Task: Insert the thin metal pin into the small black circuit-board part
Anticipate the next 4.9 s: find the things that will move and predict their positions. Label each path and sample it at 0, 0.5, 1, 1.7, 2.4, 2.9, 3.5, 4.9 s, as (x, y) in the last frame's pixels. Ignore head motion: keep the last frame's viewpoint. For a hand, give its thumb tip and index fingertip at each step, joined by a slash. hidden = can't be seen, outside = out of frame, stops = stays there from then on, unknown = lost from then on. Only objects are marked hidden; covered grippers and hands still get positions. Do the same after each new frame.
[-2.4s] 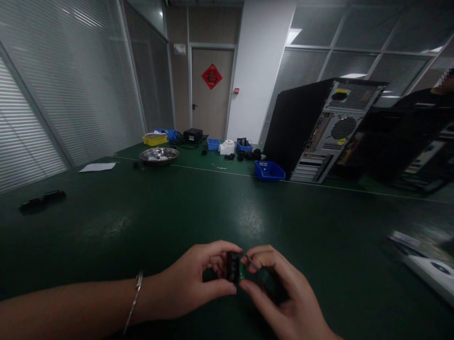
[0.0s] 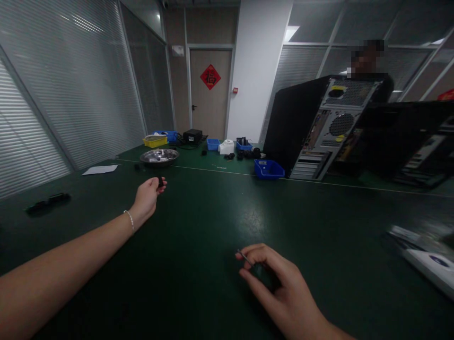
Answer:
small screwdriver with dark green handle: (254, 267) (254, 263) (252, 258) (245, 265) stops
small black plastic housing: (160, 181) (197, 204) (218, 239) (219, 246) (222, 253) stops
tiny green circuit board: hidden hidden (218, 239) (219, 246) (221, 252) (223, 253) (225, 250) (223, 249)
left hand: (160, 180)/(165, 180) (197, 198)/(207, 202) (224, 248)/(230, 241) (226, 256)/(233, 247) (225, 260)/(238, 250) (228, 262)/(241, 256) (228, 258)/(238, 252) (228, 257)/(238, 251)
right hand: (247, 273)/(245, 272) (245, 270)/(242, 267) (250, 264)/(242, 248) (245, 274)/(231, 259) stops

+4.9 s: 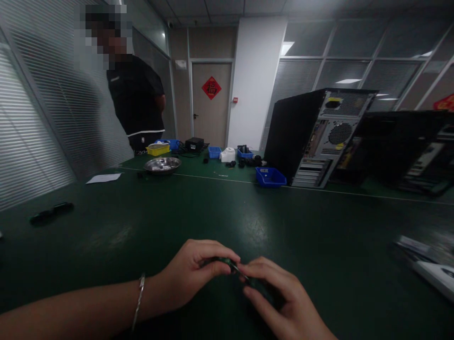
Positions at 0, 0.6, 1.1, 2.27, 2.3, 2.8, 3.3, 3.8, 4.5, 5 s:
small black plastic housing: (228, 264) (228, 267) (222, 255) (229, 258) (230, 258) (227, 260) (226, 265) stops
tiny green circuit board: (227, 262) (227, 264) (221, 254) (227, 258) (228, 258) (224, 260) (224, 263) stops
left hand: (232, 270)/(242, 264) (234, 275)/(243, 267) (229, 268)/(235, 263) (229, 276)/(233, 246) (230, 275)/(233, 247) (230, 273)/(238, 254) (228, 274)/(239, 266) (229, 274)/(241, 263) (231, 271)/(241, 265) (229, 270)/(240, 267)
right hand: (249, 291)/(235, 273) (248, 294)/(234, 278) (250, 288)/(238, 266) (248, 291)/(233, 268) (248, 292)/(233, 268) (254, 284)/(238, 266) (252, 280)/(236, 269) (250, 281)/(235, 269) (249, 280)/(235, 267) (249, 286)/(235, 274)

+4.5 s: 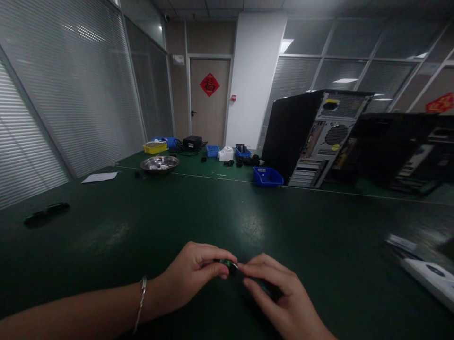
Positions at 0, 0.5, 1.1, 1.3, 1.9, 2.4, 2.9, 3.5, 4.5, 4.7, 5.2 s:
small screwdriver with dark green handle: (251, 277) (250, 280) (253, 272) (255, 269) (252, 295) (264, 278) (259, 289) (256, 298) (248, 272) stops
small black plastic housing: (228, 265) (226, 268) (225, 284) (222, 291) (226, 271) (233, 282) (236, 282) (234, 264) (221, 256) (224, 258) (226, 260)
tiny green circuit board: (227, 263) (225, 265) (232, 310) (246, 302) (242, 306) (245, 283) (242, 291) hidden (222, 257) (223, 257) (227, 259)
left hand: (230, 272)/(239, 265) (228, 271)/(238, 268) (230, 310)/(250, 312) (236, 325)/(235, 289) (231, 295)/(231, 266) (239, 314)/(237, 272) (243, 310)/(242, 265) (239, 273)/(244, 269) (226, 264)/(232, 260) (227, 268)/(234, 258) (230, 272)/(238, 259)
right hand: (248, 280)/(234, 268) (247, 286)/(234, 275) (250, 273)/(240, 264) (252, 273)/(245, 268) (256, 318)/(246, 300) (252, 291)/(255, 287) (250, 302)/(250, 298) (248, 302)/(248, 302) (248, 282)/(233, 266) stops

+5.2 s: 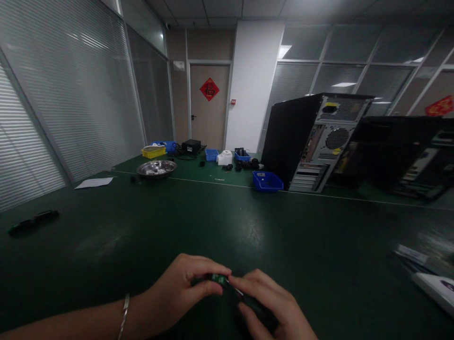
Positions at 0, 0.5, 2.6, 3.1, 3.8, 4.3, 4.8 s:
small black plastic housing: (219, 280) (219, 282) (217, 287) (216, 287) (216, 280) (218, 309) (217, 321)
tiny green circuit board: (219, 280) (217, 279) (215, 284) (215, 286) (216, 276) (221, 304) (227, 339)
left hand: (223, 295)/(232, 278) (224, 292)/(232, 280) (223, 296)/(232, 285) (223, 299)/(232, 288) (220, 285)/(230, 286) (224, 325)/(229, 327) outside/(239, 312)
right hand: (245, 311)/(225, 287) (243, 310)/(223, 287) (239, 308)/(225, 292) (239, 311)/(224, 292) (246, 300)/(231, 286) (245, 300)/(233, 285) (248, 307)/(239, 292)

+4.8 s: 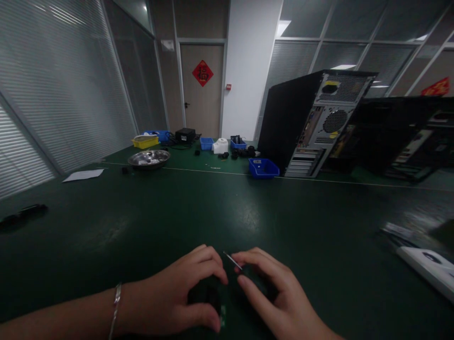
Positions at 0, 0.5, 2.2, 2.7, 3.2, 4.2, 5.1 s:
small screwdriver with dark green handle: (243, 271) (238, 301) (247, 295) hidden hidden (237, 267) (236, 277)
small black plastic housing: (212, 300) (212, 304) (223, 287) (216, 285) (148, 186) (209, 254) (210, 263)
tiny green circuit board: (223, 316) (223, 316) (228, 290) hidden hidden (208, 254) (210, 263)
left hand: (221, 337)/(234, 291) outside/(225, 298) (229, 324)/(233, 275) (233, 299)/(247, 289) (149, 185)/(156, 180) (213, 265)/(222, 254) (216, 273)/(226, 265)
right hand: (243, 286)/(234, 272) outside/(230, 305) (233, 305)/(240, 297) unknown

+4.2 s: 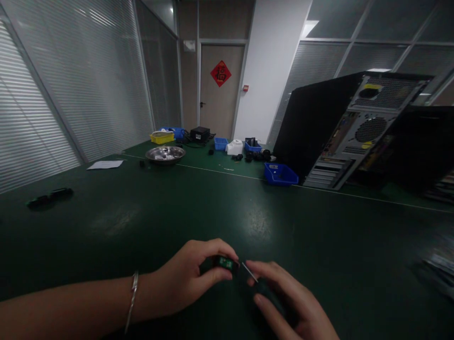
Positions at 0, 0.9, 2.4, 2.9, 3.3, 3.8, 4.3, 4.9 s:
small screwdriver with dark green handle: (259, 283) (257, 295) (256, 297) (258, 290) (259, 290) (258, 292) (259, 289) (264, 286)
small black plastic housing: (226, 263) (229, 274) (236, 268) (228, 266) (229, 266) (231, 270) (230, 264) (230, 300)
tiny green circuit board: (226, 263) (229, 274) (233, 270) (227, 266) (229, 265) (230, 268) (229, 261) (242, 294)
left hand: (231, 276)/(241, 266) (235, 287)/(246, 279) (237, 291)/(247, 259) (234, 279)/(244, 261) (233, 280)/(242, 266) (237, 285)/(244, 270) (236, 278)/(244, 264) outside
right hand: (260, 298)/(248, 266) (259, 305)/(237, 277) (259, 314)/(240, 282) (261, 303)/(245, 282) (262, 302)/(244, 282) (261, 304)/(240, 275) (262, 303)/(243, 272) (266, 297)/(251, 270)

